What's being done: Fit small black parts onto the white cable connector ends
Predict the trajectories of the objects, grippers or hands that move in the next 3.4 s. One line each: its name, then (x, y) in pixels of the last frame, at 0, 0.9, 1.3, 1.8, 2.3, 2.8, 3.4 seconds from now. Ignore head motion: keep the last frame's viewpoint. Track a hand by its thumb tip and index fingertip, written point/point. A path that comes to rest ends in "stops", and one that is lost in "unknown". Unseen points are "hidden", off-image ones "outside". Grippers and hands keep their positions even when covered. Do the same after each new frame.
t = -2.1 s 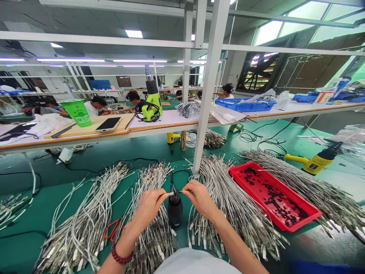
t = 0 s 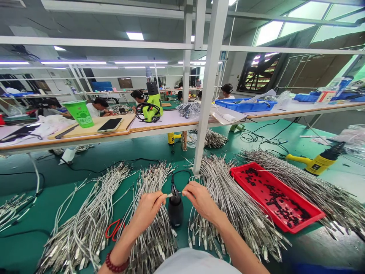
white cable with connector: (171, 195) (151, 240) (152, 256) outside outside outside outside
left hand: (167, 195)/(164, 208) (146, 241)/(147, 260) (145, 259)/outside outside outside outside outside
right hand: (184, 191)/(185, 199) (176, 223)/(182, 242) (180, 238)/(185, 260) (191, 258)/outside (204, 264)/outside (212, 261)/outside (221, 261)/(221, 268)

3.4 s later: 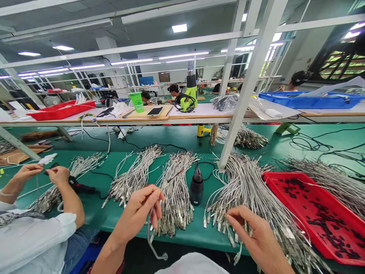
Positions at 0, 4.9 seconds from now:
left hand: (160, 190)/(163, 202) (162, 203)/(159, 200)

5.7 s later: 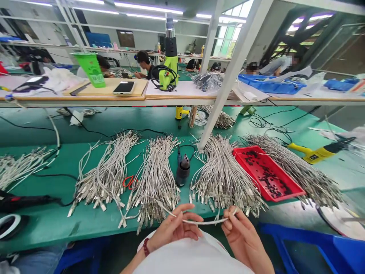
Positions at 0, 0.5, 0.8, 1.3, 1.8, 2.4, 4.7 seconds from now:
white cable with connector: (200, 223) (203, 233) (176, 212) (179, 223) (202, 207) (210, 192) hidden
left hand: (183, 216)/(194, 209) (161, 206)/(170, 207) (174, 219)/(188, 230) (176, 230)/(180, 240) (202, 209)/(202, 216) (214, 194)/(211, 201) unknown

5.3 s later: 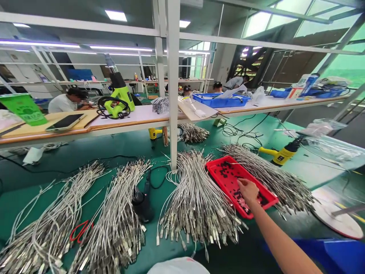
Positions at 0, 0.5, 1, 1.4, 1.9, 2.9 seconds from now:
white cable with connector: hidden (139, 250) (115, 253) (116, 249) (121, 240) (119, 245)
small black sleeve: hidden (165, 241) (116, 251) (116, 246) (129, 233) (124, 240)
right hand: (238, 179)/(238, 180) (163, 246)/(161, 225) (116, 255)/(116, 254) (120, 243)/(118, 243) (135, 232)/(136, 224) (124, 240)/(127, 237)

